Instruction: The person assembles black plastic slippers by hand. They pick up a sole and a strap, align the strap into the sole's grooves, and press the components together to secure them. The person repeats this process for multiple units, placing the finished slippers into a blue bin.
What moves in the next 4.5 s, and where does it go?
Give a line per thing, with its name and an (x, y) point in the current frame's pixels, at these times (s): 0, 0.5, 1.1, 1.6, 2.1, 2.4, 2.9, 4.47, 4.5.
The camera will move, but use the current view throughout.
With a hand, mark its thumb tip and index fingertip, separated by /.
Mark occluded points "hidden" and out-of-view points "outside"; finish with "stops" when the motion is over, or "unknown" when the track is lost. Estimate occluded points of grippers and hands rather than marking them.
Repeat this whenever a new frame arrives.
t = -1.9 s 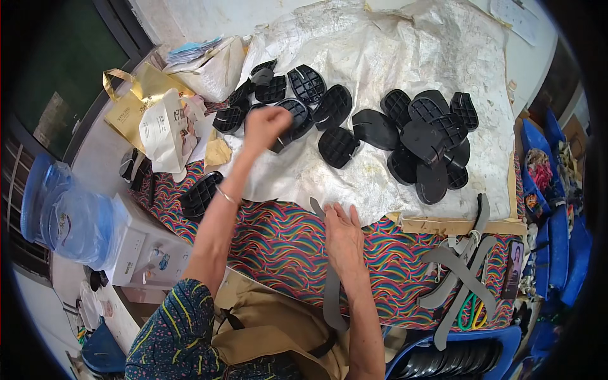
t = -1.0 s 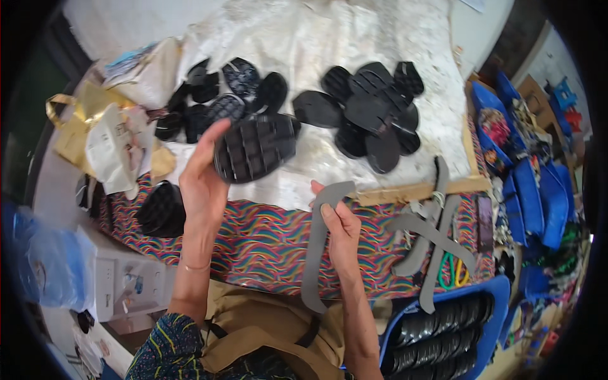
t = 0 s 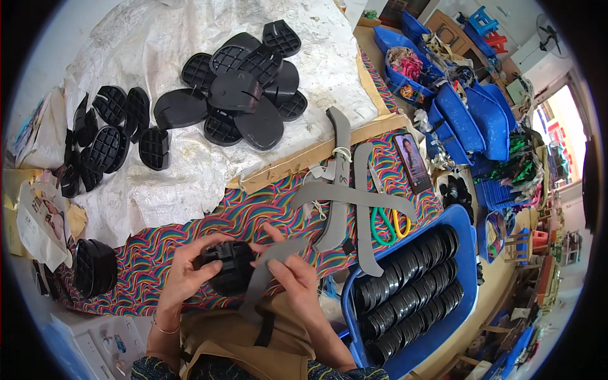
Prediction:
black plastic sole piece: (228, 266) (228, 256) (247, 265) (252, 261) (251, 258) (249, 247) (249, 242) (236, 294) (237, 293)
curved grey and black strap: (262, 274) (332, 266) (270, 255) (271, 249) (267, 248) (272, 251) (263, 267) (252, 289) (252, 287)
left hand: (222, 266)/(227, 240) (215, 255)/(214, 230) (230, 248)/(236, 233) (232, 243)/(238, 238) (229, 238)/(235, 234) (225, 231)/(230, 223) (223, 228)/(227, 219) (244, 302)/(260, 266) (244, 300)/(259, 264)
right hand: (270, 265)/(258, 252) (330, 275)/(326, 273) (269, 248)/(265, 231) (270, 250)/(266, 229) (268, 256)/(262, 237) (271, 270)/(264, 259) (271, 277)/(261, 272) (265, 287)/(258, 265) (271, 285)/(264, 263)

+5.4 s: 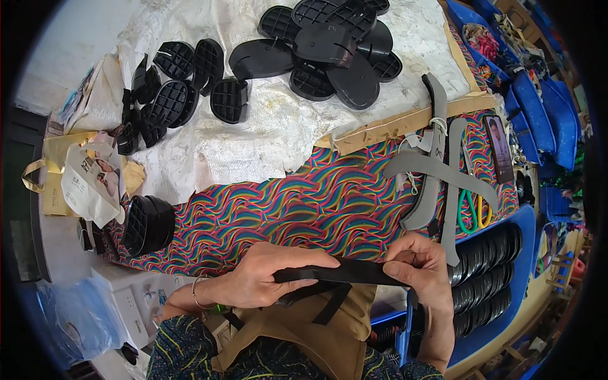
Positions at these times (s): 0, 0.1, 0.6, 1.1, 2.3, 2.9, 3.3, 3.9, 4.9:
black plastic sole piece: (306, 288) (306, 286) (311, 275) (322, 257) (352, 225) (357, 227) (363, 239) (346, 237) (344, 247)
curved grey and black strap: (350, 272) (348, 271) (334, 249) (330, 214) (343, 189) (352, 198) (369, 220) (346, 207) (342, 208)
left hand: (313, 281)/(335, 262) (313, 278)/(331, 260) (312, 260)/(313, 230) (321, 235)/(319, 204) (343, 208)/(340, 177) (348, 212)/(343, 182) (355, 229)/(352, 204) (337, 223)/(321, 197) (346, 227)/(345, 199)
right hand: (386, 267)/(388, 256) (384, 272)/(385, 260) (358, 273)/(363, 263) (355, 246)/(355, 236) (363, 247)/(361, 232) (359, 263)/(362, 233) (359, 266)/(365, 231) (367, 242)/(364, 225) (374, 224)/(373, 202)

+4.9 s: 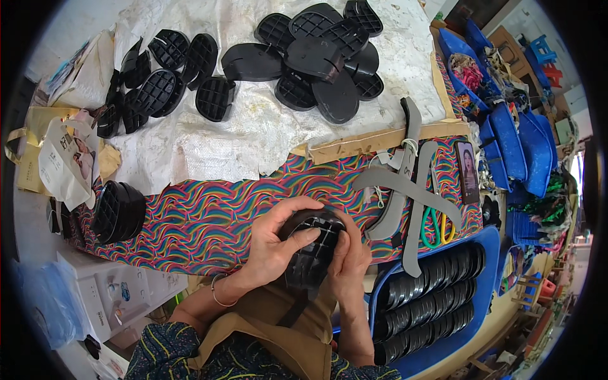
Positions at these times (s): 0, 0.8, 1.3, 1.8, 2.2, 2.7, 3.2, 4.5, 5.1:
black plastic sole piece: (312, 251) (311, 238) (318, 237) (352, 229) (362, 231) (353, 238) (341, 238) (292, 268) (303, 251)
curved grey and black strap: (312, 214) (320, 202) (329, 198) (367, 191) (374, 193) (364, 202) (349, 201) (304, 238) (313, 217)
left hand: (315, 231)/(316, 205) (315, 226)/(310, 173) (281, 213)/(316, 180) (321, 217)/(337, 200) (333, 234)/(340, 211) (334, 219)/(339, 194) (338, 225)/(339, 199) (305, 258)/(326, 212) (309, 239)/(317, 194)
right hand: (341, 231)/(341, 211) (333, 238)/(338, 221) (347, 240)/(347, 217) (378, 239)/(372, 219) (387, 244)/(378, 223) (381, 249)/(373, 227) (367, 247)/(358, 232) (327, 245)/(322, 230) (339, 239)/(336, 216)

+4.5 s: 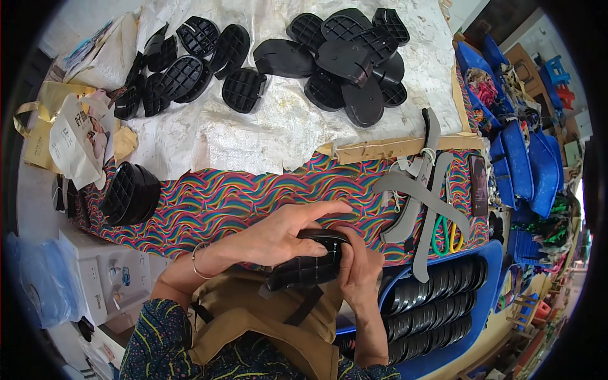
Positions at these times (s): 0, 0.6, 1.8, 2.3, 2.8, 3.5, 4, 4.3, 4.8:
black plastic sole piece: (309, 264) (322, 248) (328, 221) (331, 219) (340, 226) (340, 239) (335, 236) (329, 230) (338, 229)
curved grey and black strap: (323, 235) (335, 215) (330, 193) (336, 188) (341, 224) (342, 235) (334, 232) (327, 226) (339, 222)
left hand: (324, 254)/(348, 211) (330, 236)/(340, 192) (316, 217)/(297, 177) (328, 211)/(326, 180) (324, 233)/(357, 189) (324, 238)/(355, 184) (323, 236)/(341, 182) (322, 231)/(338, 176) (322, 224)/(328, 208)
right hand: (345, 243)/(340, 228) (358, 238)/(355, 216) (339, 248)/(326, 262) (346, 233)/(341, 247) (346, 240)/(360, 219) (350, 253)/(366, 233) (330, 243)/(338, 220) (329, 239)/(333, 216) (335, 234)/(343, 213)

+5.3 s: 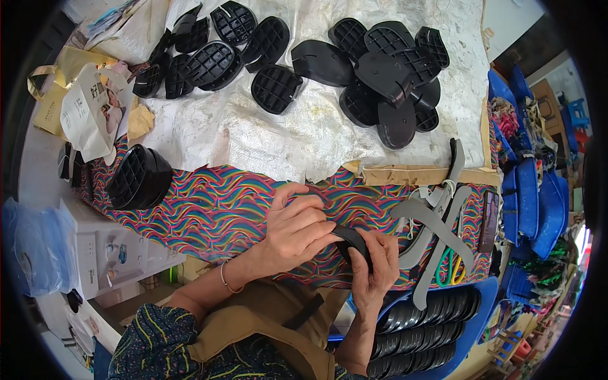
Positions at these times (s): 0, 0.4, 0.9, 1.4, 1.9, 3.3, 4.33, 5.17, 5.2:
black plastic sole piece: (351, 247) (364, 253) (359, 237) (356, 243) (357, 244) (339, 244) (386, 248) (367, 262) (364, 263)
curved grey and black strap: (351, 237) (354, 227) (360, 235) (356, 242) (357, 242) (341, 240) (397, 216) (380, 236) (378, 237)
left hand: (337, 238)/(332, 224) (333, 230)/(325, 212) (330, 240)/(357, 218) (339, 248)/(360, 236) (345, 252)/(364, 235) (332, 247)/(352, 237) (360, 233)/(373, 228) (366, 234)/(365, 243) (366, 232)/(366, 242)
right hand: (348, 249)/(360, 231) (382, 249)/(385, 236) (372, 257)/(391, 239) (361, 249)/(372, 239) (362, 250)/(375, 240) (349, 257)/(352, 270) (406, 266)/(398, 243) (400, 271)/(380, 256) (400, 270)/(376, 258)

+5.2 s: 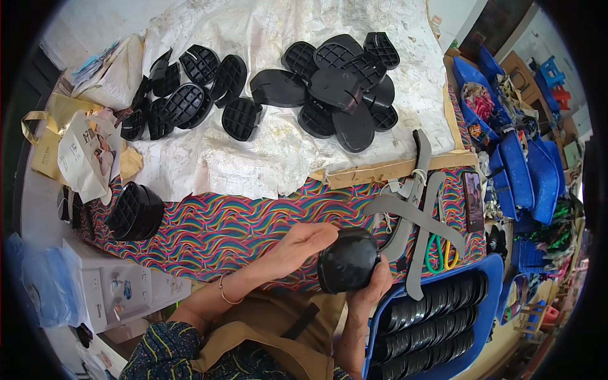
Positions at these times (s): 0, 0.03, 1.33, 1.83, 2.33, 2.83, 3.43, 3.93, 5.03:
black plastic sole piece: (348, 260) (344, 261) (331, 274) (320, 285) (324, 264) (340, 242) (334, 236) (324, 229) (124, 194)
curved grey and black strap: (355, 234) (353, 234) (340, 249) (335, 265) (331, 236) (348, 272) (350, 265) (332, 262) (128, 186)
left hand: (337, 232)/(341, 242) (337, 230)/(342, 241) (326, 251)/(333, 255) (329, 267)/(333, 262) (320, 247)/(335, 237) (333, 232)/(348, 215) (321, 204)/(341, 194) (306, 191)/(333, 184) (141, 196)/(115, 163)
right hand: (383, 264)/(362, 254) (382, 263)/(359, 256) (369, 257)/(347, 258) (359, 250)/(336, 265) (366, 241)/(340, 253) (381, 229)/(357, 221) (318, 268)/(357, 226) (311, 267)/(348, 224) (290, 251)/(288, 237)

